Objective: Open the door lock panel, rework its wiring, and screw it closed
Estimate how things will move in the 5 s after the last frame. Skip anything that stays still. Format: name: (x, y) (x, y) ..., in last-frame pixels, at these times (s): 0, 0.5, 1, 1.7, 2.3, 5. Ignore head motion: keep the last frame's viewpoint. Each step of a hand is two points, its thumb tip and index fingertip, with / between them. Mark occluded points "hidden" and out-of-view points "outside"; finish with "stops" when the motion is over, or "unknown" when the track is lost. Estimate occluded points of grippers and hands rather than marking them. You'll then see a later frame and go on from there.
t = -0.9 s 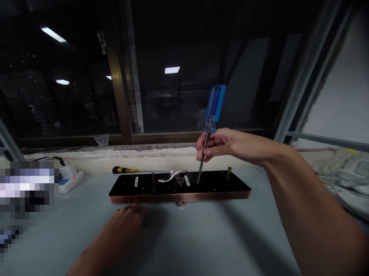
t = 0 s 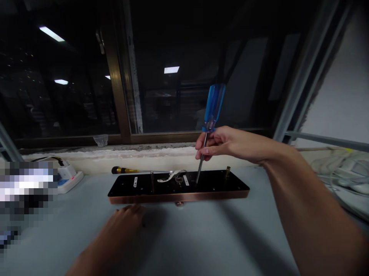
blue-handled screwdriver: (208, 130) (229, 143) (206, 131) (203, 130) (214, 133) (215, 129)
left hand: (135, 219)/(140, 220) (135, 219)/(141, 220) (134, 218)/(142, 220) (133, 218)/(142, 218) (153, 215)/(162, 213) (171, 199)/(179, 197)
right hand: (199, 153)/(198, 152) (213, 168)/(211, 165) (192, 156)/(202, 151) (191, 151)/(202, 151) (204, 154)/(201, 154) (202, 151)/(204, 155)

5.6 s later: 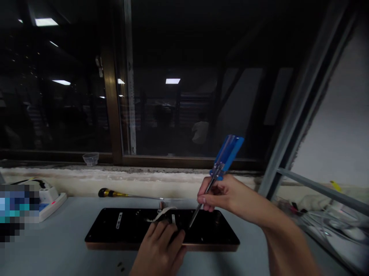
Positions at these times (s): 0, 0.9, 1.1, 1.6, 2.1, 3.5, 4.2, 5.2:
blue-handled screwdriver: (216, 175) (200, 178) (194, 179) (183, 182) (189, 183) (210, 190) (195, 186) (181, 183)
left hand: (185, 246)/(187, 233) (180, 245)/(183, 236) (180, 245)/(183, 236) (179, 227)/(185, 219) (188, 220)/(186, 226) (176, 230)/(189, 233) (172, 228)/(188, 229) (184, 222)/(191, 224)
right hand: (197, 199)/(200, 204) (187, 200)/(190, 203) (184, 199)/(179, 192) (183, 205)/(181, 205) (180, 199)/(175, 188) (197, 207)/(191, 190) (187, 206)/(183, 206) (179, 196)/(176, 197)

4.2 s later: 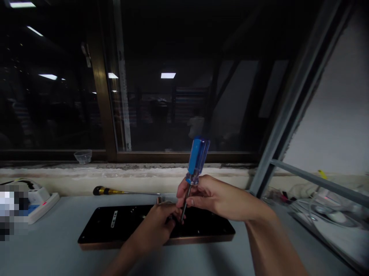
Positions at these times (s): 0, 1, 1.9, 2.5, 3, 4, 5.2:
blue-handled screwdriver: (191, 181) (177, 178) (188, 176) (193, 176) (188, 178) (187, 176) (215, 157)
left hand: (169, 223)/(185, 224) (181, 217)/(188, 219) (174, 207)/(180, 213) (174, 225)/(184, 224) (181, 221)/(189, 223) (183, 219)/(180, 224) (171, 226)/(187, 232)
right hand: (183, 202)/(179, 202) (175, 192)/(172, 193) (178, 190)/(184, 191) (182, 187)/(191, 193) (183, 187)/(174, 191) (171, 188)/(183, 189) (198, 175)/(200, 178)

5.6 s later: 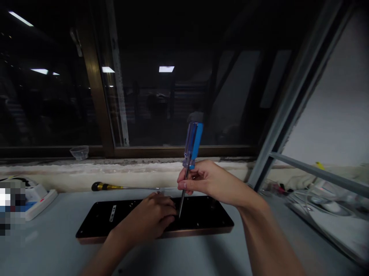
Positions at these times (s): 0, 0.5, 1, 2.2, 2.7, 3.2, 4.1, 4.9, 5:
blue-handled screwdriver: (189, 165) (185, 164) (187, 164) (178, 165) (173, 170) (203, 172) (182, 166) (194, 172) (192, 169)
left hand: (174, 218)/(178, 222) (173, 218)/(179, 223) (173, 218)/(179, 221) (177, 218)/(183, 214) (183, 209)/(177, 211) (179, 216)/(188, 221) (183, 211)/(185, 211) (181, 215)/(187, 220) (181, 215)/(183, 219)
right hand: (176, 185)/(179, 189) (177, 183)/(178, 188) (178, 182)/(178, 186) (174, 182)/(170, 188) (168, 187)/(167, 188) (191, 192)/(176, 178) (170, 182)/(176, 184) (185, 196)/(179, 185) (180, 196)/(183, 191)

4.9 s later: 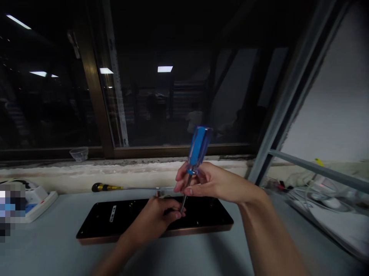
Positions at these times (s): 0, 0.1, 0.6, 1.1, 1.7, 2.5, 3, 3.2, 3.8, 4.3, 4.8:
blue-handled screwdriver: (193, 170) (191, 168) (190, 166) (184, 166) (200, 168) (195, 163) (203, 157) (200, 156) (192, 157) (182, 154) (179, 159)
left hand: (181, 214)/(187, 218) (182, 214)/(184, 218) (183, 210)/(189, 212) (183, 213)/(189, 213) (181, 218)/(188, 220) (173, 215)/(185, 210) (172, 211)/(182, 200) (159, 196)/(170, 187) (168, 203)/(176, 202) (169, 204)/(176, 203) (170, 202)/(176, 195)
right hand: (184, 195)/(178, 183) (180, 195)/(183, 189) (183, 190)/(174, 173) (175, 194)/(175, 185) (191, 194)/(187, 186) (188, 184)/(177, 149) (192, 176)/(183, 145) (188, 172)/(183, 144) (182, 172)/(179, 146) (173, 165)/(182, 157) (173, 170)/(167, 158)

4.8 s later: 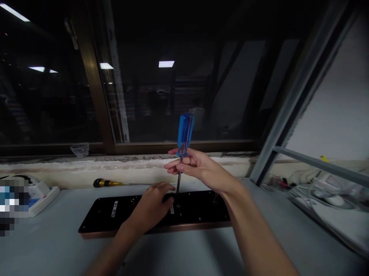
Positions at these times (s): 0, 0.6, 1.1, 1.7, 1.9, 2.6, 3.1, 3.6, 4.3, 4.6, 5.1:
blue-handled screwdriver: (182, 154) (185, 151) (187, 152) (187, 154) (185, 150) (185, 150) (206, 139) (212, 136) hidden hidden hidden
left hand: (171, 198)/(178, 191) (184, 190)/(179, 193) (183, 191)/(179, 193) (181, 189)/(183, 194) (180, 192)/(182, 196) (172, 197)/(179, 197) (175, 198)/(180, 200) (173, 192)/(176, 191) (111, 263)/(122, 247) (117, 266)/(125, 269) (166, 251)/(167, 261)
right hand: (176, 166)/(169, 154) (177, 168)/(176, 169) (176, 169)/(175, 167) (175, 173)/(174, 170) (178, 166)/(176, 165) (173, 165)/(178, 165) (192, 153)/(193, 154) (194, 151)/(195, 151) (258, 131)/(249, 132) (242, 153)/(233, 151) unknown

